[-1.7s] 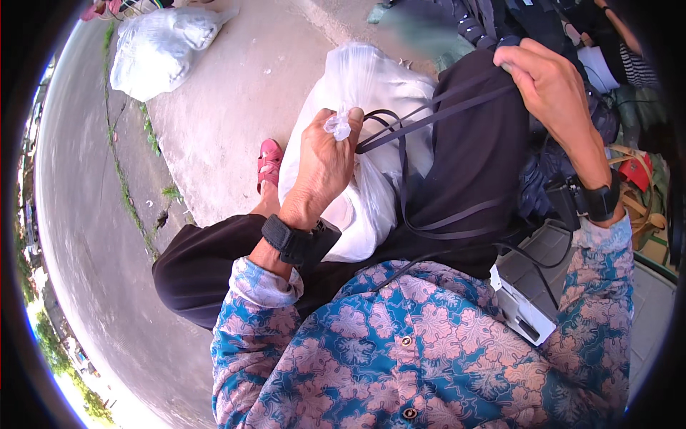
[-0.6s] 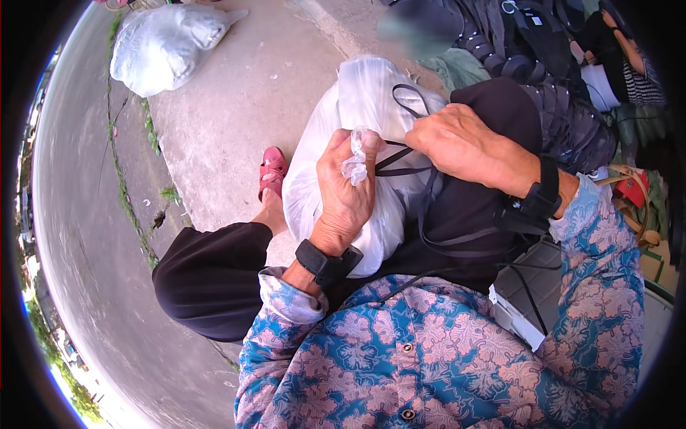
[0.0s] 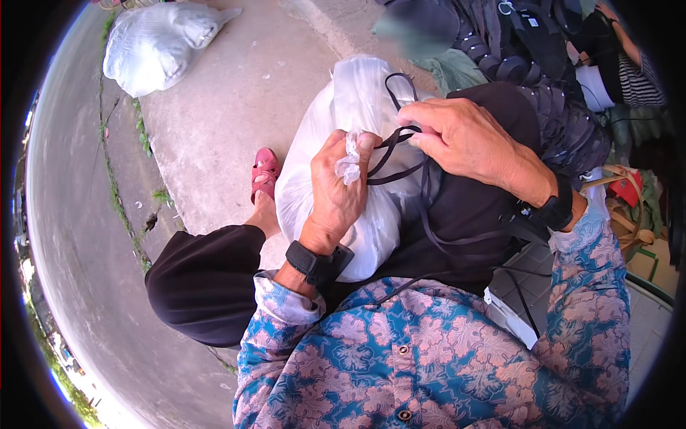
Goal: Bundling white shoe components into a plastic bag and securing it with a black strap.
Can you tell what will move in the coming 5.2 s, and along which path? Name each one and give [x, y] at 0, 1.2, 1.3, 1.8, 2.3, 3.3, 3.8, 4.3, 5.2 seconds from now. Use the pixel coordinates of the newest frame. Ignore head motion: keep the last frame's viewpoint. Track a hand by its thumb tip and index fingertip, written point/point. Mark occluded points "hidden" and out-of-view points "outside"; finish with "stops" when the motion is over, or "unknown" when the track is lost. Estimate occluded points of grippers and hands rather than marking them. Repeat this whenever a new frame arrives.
translucent plastic bag of white shoe components: [359, 163] [344, 166] [344, 166] [344, 166] [343, 165] [348, 166] [351, 167] [358, 167] [366, 161]
black strap: [405, 161] [402, 161] [402, 160] [400, 158] [404, 161] [390, 163] [395, 158] [398, 153] [402, 150]
right hand: [423, 128]/[410, 116] [399, 144]/[386, 126] [404, 144]/[387, 119] [400, 143]/[381, 133] [400, 138]/[395, 130] [399, 148]/[390, 129] [417, 145]/[408, 140] [467, 126]/[467, 126] [425, 170]/[438, 162]

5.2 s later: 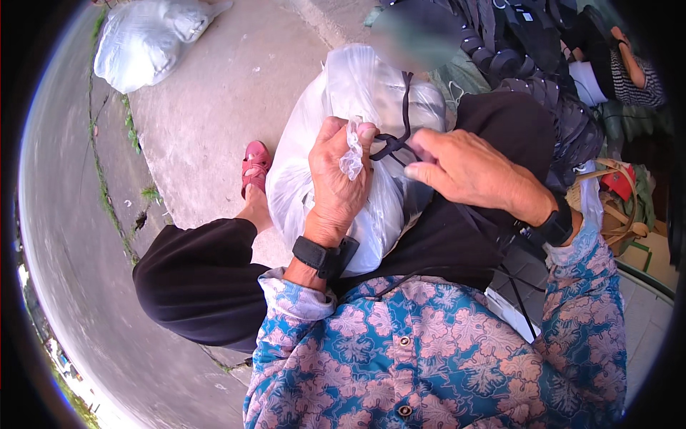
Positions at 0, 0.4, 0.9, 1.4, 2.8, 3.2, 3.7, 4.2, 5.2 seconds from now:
translucent plastic bag of white shoe components: [356, 156] [358, 157] [363, 155] [365, 154] [368, 155] [372, 159] [359, 160] [362, 157] [366, 161]
black strap: [393, 144] [385, 149] [380, 146] [381, 145] [385, 151] [387, 149] [358, 162] [356, 183] [334, 188]
left hand: [373, 126]/[371, 135] [368, 118]/[366, 151] [371, 120]/[378, 142] [372, 123]/[361, 157] [380, 119]/[368, 144] [372, 111]/[363, 128] [299, 142]/[301, 150] [293, 149]/[303, 162] [295, 117]/[306, 127]
right hand: [417, 163]/[430, 156] [423, 201]/[431, 199] [398, 110]/[387, 105] [406, 93]/[398, 87] [425, 191]/[430, 190] [447, 224]/[448, 225] [410, 228]/[415, 228] [392, 264]/[397, 261] [365, 273]/[362, 269]

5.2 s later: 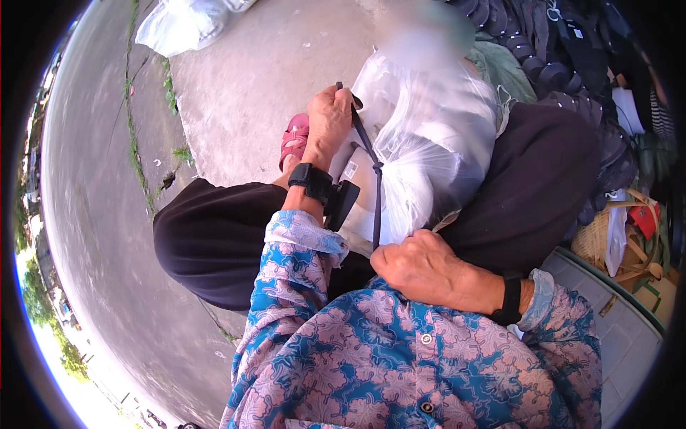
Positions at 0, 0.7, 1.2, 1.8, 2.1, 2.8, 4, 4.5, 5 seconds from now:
translucent plastic bag of white shoe components: [413, 145] [416, 140] [420, 136] [415, 144] [415, 143] [421, 137] [402, 76] [386, 114] [393, 140]
black strap: [377, 167] [388, 161] [401, 169] [401, 179] [398, 181] [414, 180] hidden [279, 43] [265, 114]
left hand: [345, 91]/[354, 103] [343, 61]/[350, 66] [384, 54]/[383, 56] [373, 59]/[369, 62] [360, 72]/[355, 80] [370, 67]/[369, 78] [311, 0]/[328, 12] [278, 43]/[274, 71] [273, 111]/[281, 134]
right hand: [395, 257]/[393, 253] [404, 246]/[407, 254] [441, 243]/[441, 238] [423, 254]/[426, 250] [430, 233]/[433, 228] [438, 183]/[439, 178] [451, 107]/[451, 96] [460, 105]/[454, 87] [479, 135]/[468, 131]

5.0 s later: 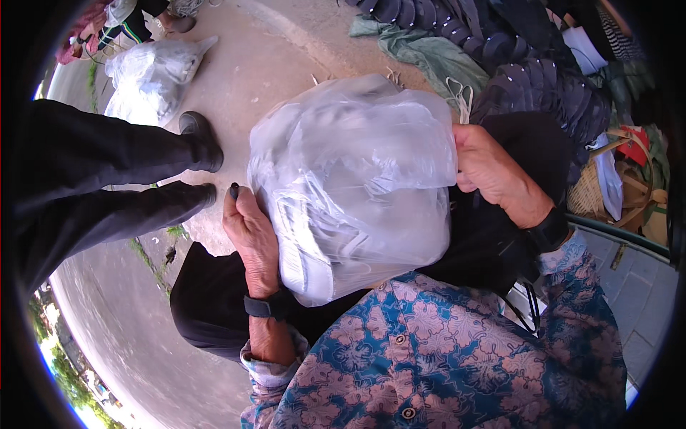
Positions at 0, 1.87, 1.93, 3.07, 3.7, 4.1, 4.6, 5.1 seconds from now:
translucent plastic bag of white shoe components: [352, 184] [318, 189] [320, 185] [322, 168] [330, 184] [337, 191] [344, 192] [345, 194]
black strap: [235, 191] [261, 195] [239, 198] [261, 155] [319, 184] [301, 201] [288, 195] [288, 194]
left hand: [240, 187]/[253, 204] [263, 198]/[280, 214] [243, 202]/[260, 216] [264, 157]/[275, 177] [317, 194]/[325, 202] [301, 203]/[310, 220] [293, 196]/[305, 211] [291, 197]/[303, 213]
right hand: [432, 152]/[421, 150] [341, 197]/[325, 165] [348, 199]/[330, 169] [372, 209]/[368, 204] [382, 193]/[384, 194] [437, 206]/[435, 198] [451, 187]/[448, 186] [446, 188]/[445, 187]

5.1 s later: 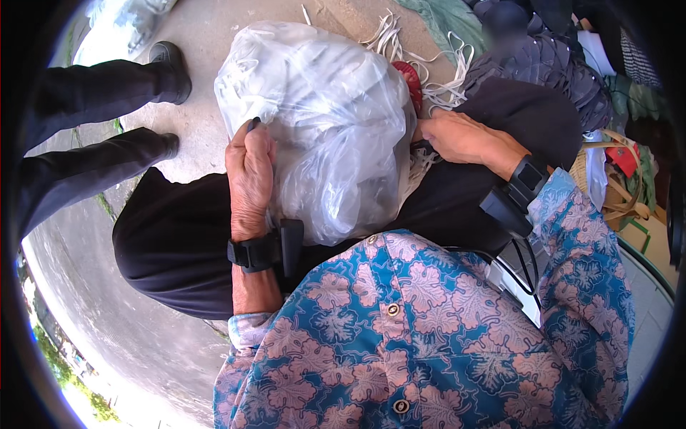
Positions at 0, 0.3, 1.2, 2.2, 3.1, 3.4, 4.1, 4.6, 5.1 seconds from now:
translucent plastic bag of white shoe components: [322, 127] [318, 128] [307, 108] [299, 117] [307, 117] [302, 117] [305, 121] [304, 121] [299, 120]
black strap: [254, 124] [276, 132] [300, 158] [311, 165] [312, 161] [282, 162] [318, 154] [309, 152] [297, 151]
left hand: [258, 127]/[270, 147] [279, 135]/[284, 143] [307, 135]/[317, 149] [333, 160]/[335, 153] [307, 159]/[305, 156] [298, 157]/[301, 160] [306, 161]/[303, 151] [307, 164]/[293, 159] [296, 162]/[275, 169]
right hand: [432, 137]/[430, 136] [428, 126]/[423, 121] [322, 164]/[311, 156] [329, 138]/[318, 134] [321, 147]/[324, 139] [317, 167]/[317, 161] [316, 149]/[313, 153] [318, 147]/[322, 147] [311, 147]/[316, 142]

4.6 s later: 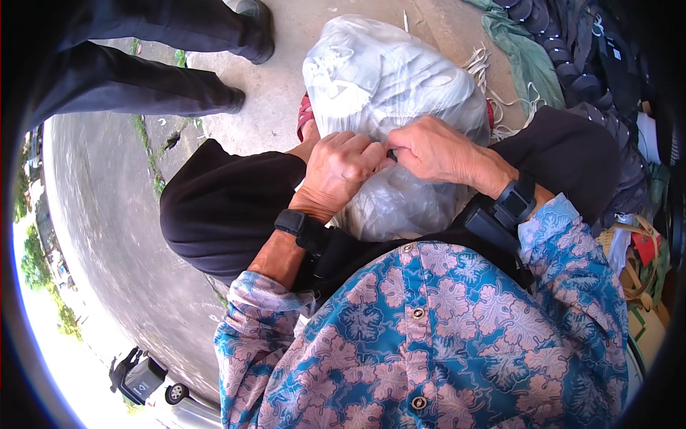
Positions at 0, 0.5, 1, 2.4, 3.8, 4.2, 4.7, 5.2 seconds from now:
black strap: [390, 154] [381, 150] [374, 153] [396, 161] [393, 149] [399, 152] [395, 154] [400, 161]
left hand: [385, 165]/[374, 156] [376, 160]/[354, 160] [370, 160]/[364, 163] [352, 145]/[344, 157] [417, 163]/[394, 145] [409, 159]/[399, 144] [404, 155]/[402, 144] [398, 151]/[396, 158]
right hand: [401, 153]/[402, 153] [396, 151]/[400, 148] [394, 152]/[399, 153] [411, 159]/[402, 155] [405, 147]/[401, 140] [399, 153]/[401, 144] [407, 141]/[396, 129] [410, 141]/[408, 134]

